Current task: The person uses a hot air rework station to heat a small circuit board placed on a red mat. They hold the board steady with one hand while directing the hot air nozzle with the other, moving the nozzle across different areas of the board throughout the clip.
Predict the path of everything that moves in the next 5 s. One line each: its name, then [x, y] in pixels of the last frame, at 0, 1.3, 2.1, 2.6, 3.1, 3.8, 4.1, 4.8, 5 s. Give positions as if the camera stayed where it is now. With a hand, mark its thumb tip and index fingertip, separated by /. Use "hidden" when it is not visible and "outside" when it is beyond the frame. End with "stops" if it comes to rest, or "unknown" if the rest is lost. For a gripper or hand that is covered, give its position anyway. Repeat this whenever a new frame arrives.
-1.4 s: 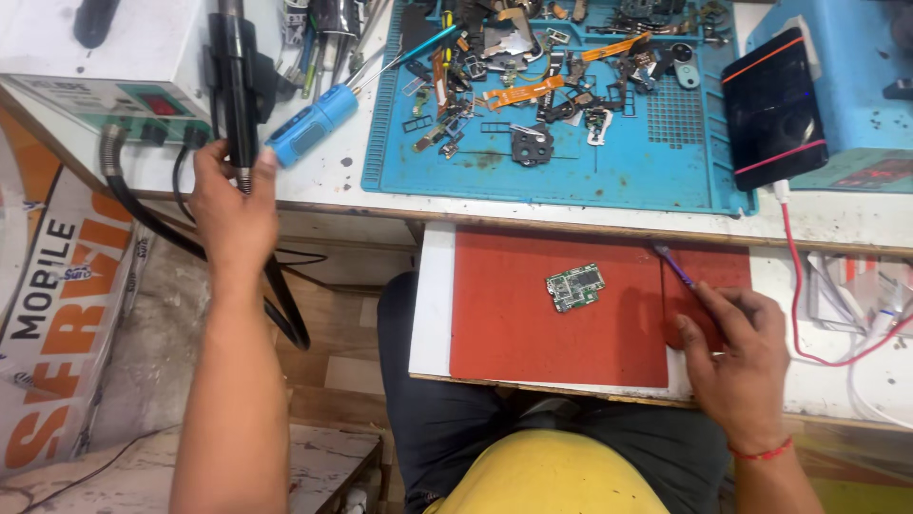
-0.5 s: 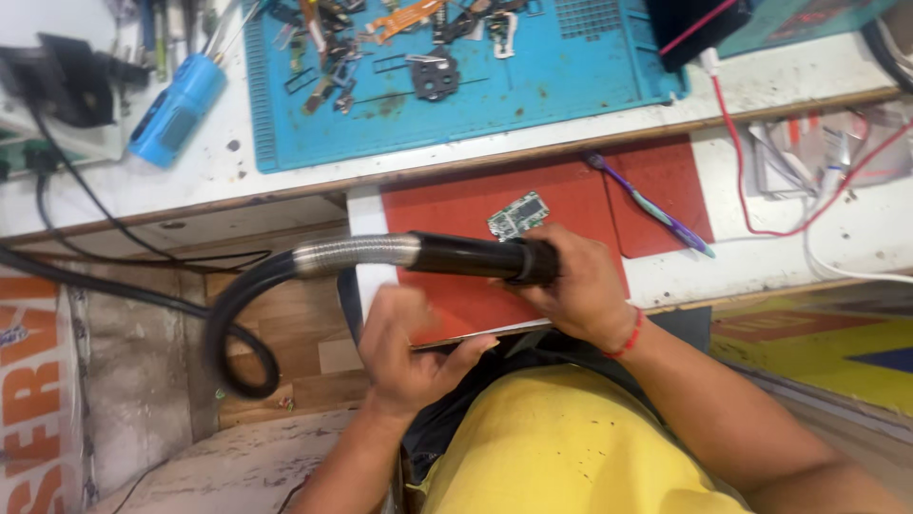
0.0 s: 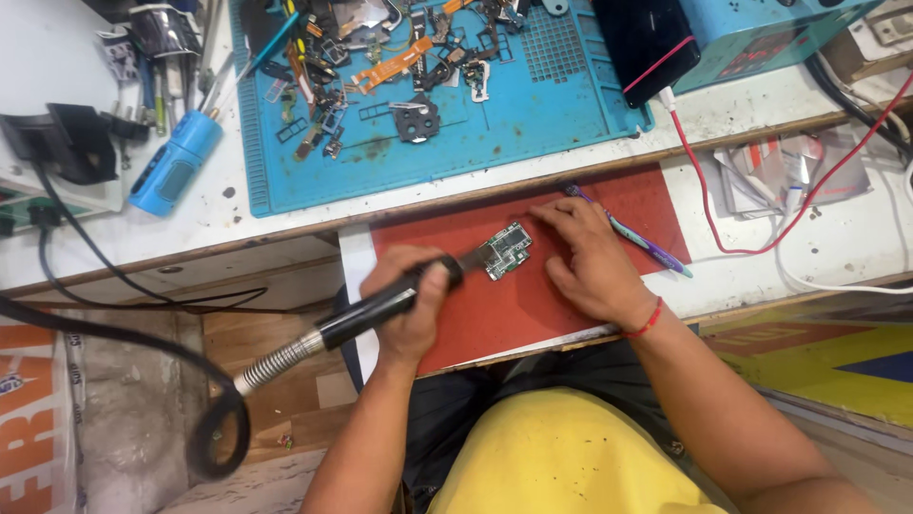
black hot air gun handpiece: [391, 303] [399, 292] [408, 295] [397, 292] [388, 291] [387, 304] [373, 334] [375, 325] [373, 323]
left hand: [431, 261]/[430, 252] [453, 260]/[447, 246] [455, 257]/[447, 245] [450, 254]/[442, 242] [447, 255]/[438, 243] [447, 279]/[435, 264] [424, 300]/[420, 281] [430, 288]/[417, 269] [427, 286]/[421, 273]
right hand: [549, 258]/[527, 205] [534, 254]/[517, 213] [530, 256]/[514, 215] [529, 256]/[511, 215] [528, 256]/[510, 216] [514, 270]/[502, 225] [514, 274]/[502, 229] [517, 277]/[495, 234] [522, 275]/[501, 226]

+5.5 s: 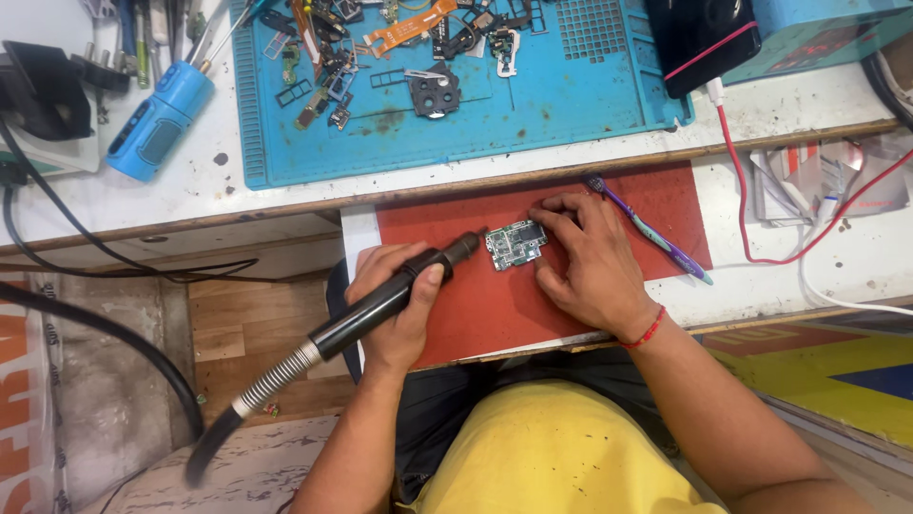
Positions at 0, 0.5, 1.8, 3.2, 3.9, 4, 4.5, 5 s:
black hot air gun handpiece: [378, 306] [386, 310] [383, 304] [375, 305] [377, 322] [370, 319] [412, 312] [416, 305]
small green circuit board: [515, 244] [513, 243] [503, 259] [497, 246] [498, 256] [498, 259] [524, 252] [531, 248]
left hand: [449, 280]/[441, 263] [459, 289]/[445, 264] [466, 288]/[449, 263] [449, 282]/[436, 260] [440, 287]/[430, 271] [440, 284]/[428, 269] [478, 285]/[467, 267] [476, 268]/[459, 251]
right hand: [543, 262]/[534, 213] [549, 257]/[538, 208] [533, 258]/[523, 226] [512, 281]/[527, 232] [522, 285]/[493, 214] [521, 288]/[488, 217] [556, 277]/[513, 215] [561, 272]/[520, 214]

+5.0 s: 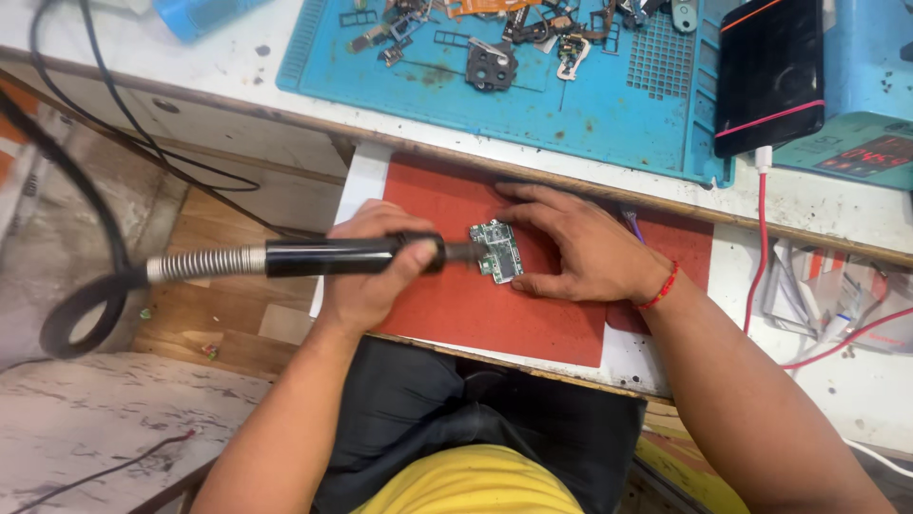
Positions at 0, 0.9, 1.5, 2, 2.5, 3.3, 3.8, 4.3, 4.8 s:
black hot air gun handpiece: [349, 256] [318, 268] [329, 280] [333, 253] [326, 265] [341, 253] [347, 253] [337, 256] [330, 259]
small green circuit board: [496, 251] [468, 237] [467, 239] [479, 229] [478, 238] [476, 234] [477, 234] [475, 227] [475, 222]
left hand: [427, 240]/[419, 222] [404, 254]/[393, 227] [402, 262]/[388, 233] [410, 232]/[401, 212] [405, 246]/[394, 225] [419, 243]/[403, 206] [429, 247]/[414, 214] [412, 245]/[402, 218] [405, 245]/[397, 224]
right hand: [519, 288]/[499, 213] [493, 272]/[471, 197] [493, 274]/[473, 199] [505, 264]/[485, 190] [502, 273]/[484, 198] [500, 269]/[478, 194] [500, 270]/[480, 194] [496, 264]/[484, 189] [485, 266]/[480, 181]

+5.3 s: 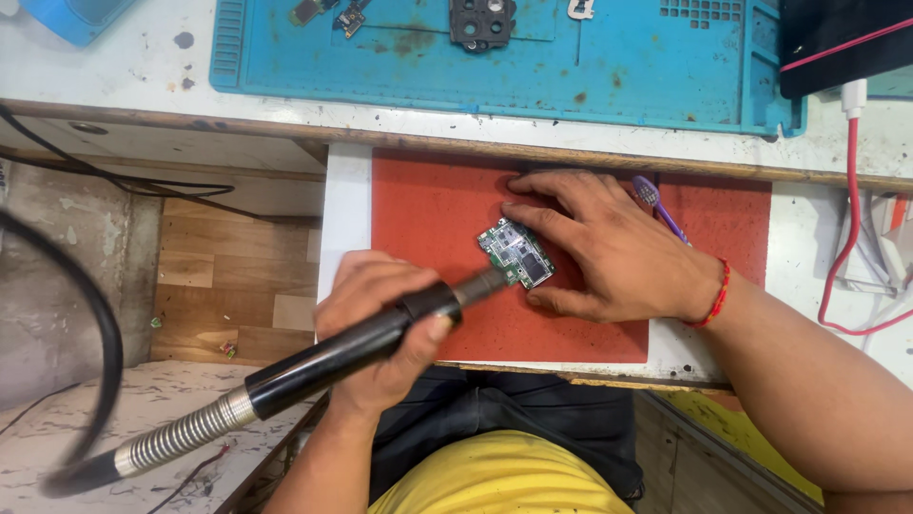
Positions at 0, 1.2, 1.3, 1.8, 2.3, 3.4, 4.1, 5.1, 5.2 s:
black hot air gun handpiece: [357, 347] [364, 351] [356, 341] [353, 344] [336, 348] [339, 326] [349, 331] [326, 330] [355, 338]
left hand: [439, 303]/[421, 271] [459, 328]/[436, 280] [454, 312]/[428, 268] [449, 315]/[425, 274] [427, 313]/[418, 283] [438, 303]/[415, 263] [448, 303]/[421, 254] [420, 295]/[399, 259] [443, 315]/[420, 269]
right hand: [531, 302]/[507, 204] [538, 288]/[508, 202] [539, 289]/[509, 202] [538, 290]/[513, 201] [534, 300]/[505, 209] [531, 272]/[519, 203] [536, 278]/[519, 213] [538, 280]/[528, 219] [541, 278]/[524, 210]

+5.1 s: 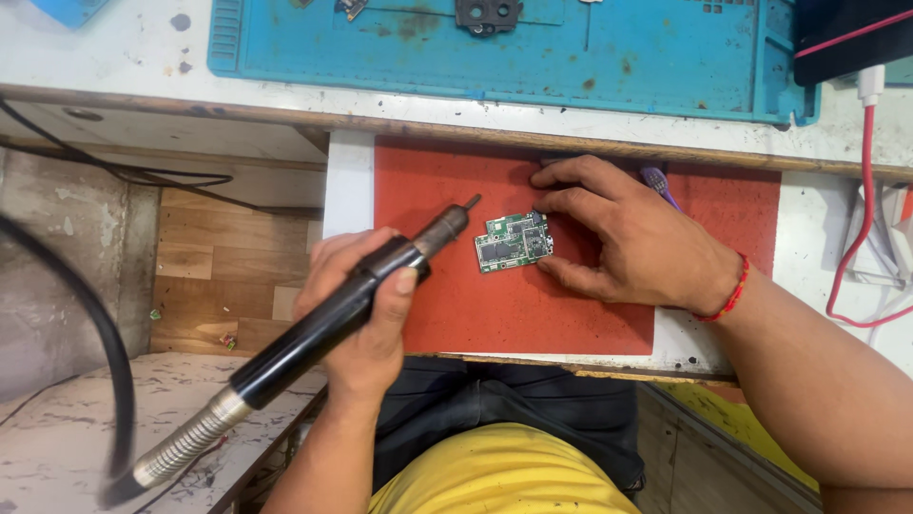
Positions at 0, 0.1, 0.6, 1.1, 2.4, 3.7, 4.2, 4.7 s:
black hot air gun handpiece: [332, 320] [361, 328] [372, 339] [357, 323] [341, 324] [360, 337] [372, 328] [362, 339]
small green circuit board: [514, 241] [518, 239] [530, 238] [529, 244] [529, 243] [538, 234] stops
left hand: [428, 285]/[406, 248] [452, 305]/[427, 258] [459, 308]/[438, 265] [449, 282]/[422, 249] [438, 291]/[418, 255] [460, 302]/[432, 267] [469, 301]/[439, 257] [458, 305]/[433, 270]

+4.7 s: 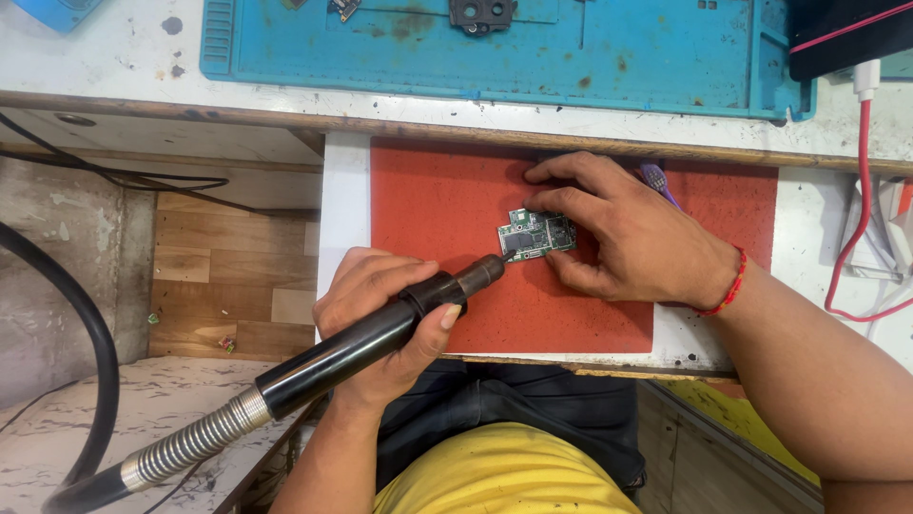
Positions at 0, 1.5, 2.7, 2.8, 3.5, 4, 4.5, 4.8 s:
black hot air gun handpiece: [364, 343] [380, 340] [363, 326] [384, 336] [378, 341] [369, 344] [375, 348] [371, 339]
left hand: [460, 307]/[433, 272] [478, 321]/[444, 266] [469, 296]/[435, 252] [472, 299]/[440, 253] [467, 306]/[441, 262] [458, 314]/[436, 267] [462, 318]/[439, 266] [454, 297]/[429, 257]

